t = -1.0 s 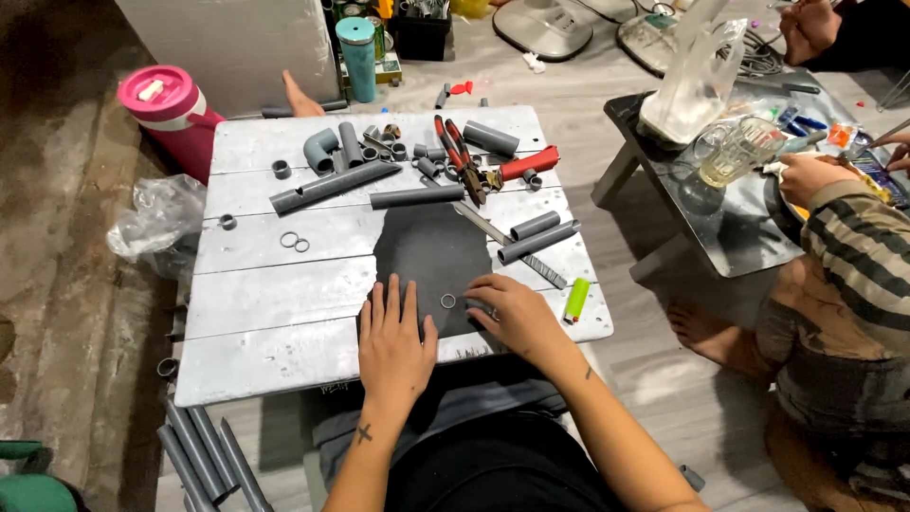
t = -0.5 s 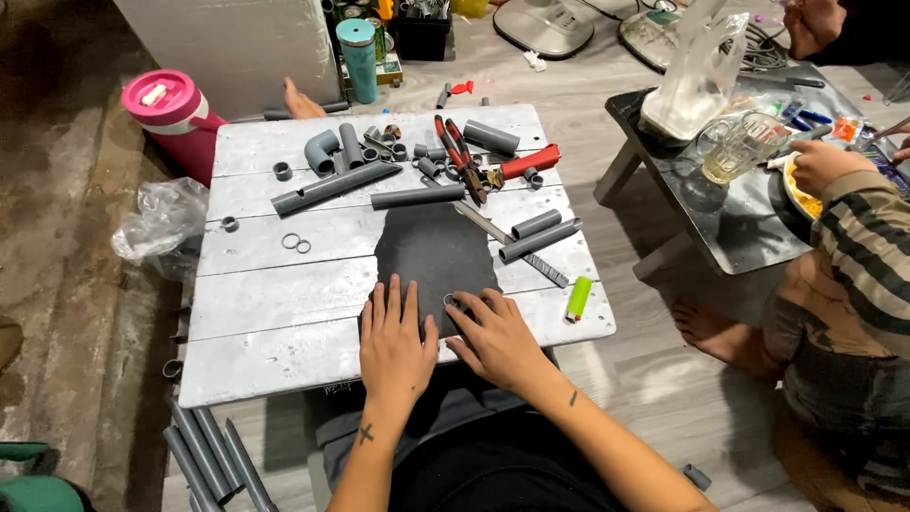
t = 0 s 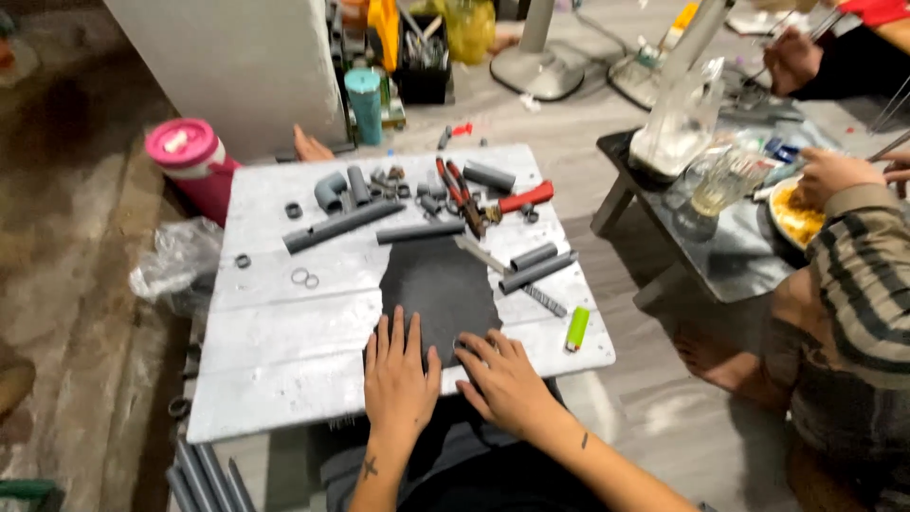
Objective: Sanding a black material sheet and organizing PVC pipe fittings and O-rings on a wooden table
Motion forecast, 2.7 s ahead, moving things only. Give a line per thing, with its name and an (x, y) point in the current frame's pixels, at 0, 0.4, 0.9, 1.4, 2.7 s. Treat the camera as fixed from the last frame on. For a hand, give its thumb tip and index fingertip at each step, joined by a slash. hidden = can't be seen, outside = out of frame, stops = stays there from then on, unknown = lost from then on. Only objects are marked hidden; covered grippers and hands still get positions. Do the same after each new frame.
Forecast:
left hand: (433, 349)/(415, 314) (431, 348)/(414, 312) (430, 350)/(414, 313) (429, 349)/(412, 313) (419, 352)/(394, 310)
right hand: (459, 383)/(458, 353) (461, 398)/(460, 361) (445, 370)/(439, 333) (453, 391)/(436, 352) (440, 348)/(427, 308)

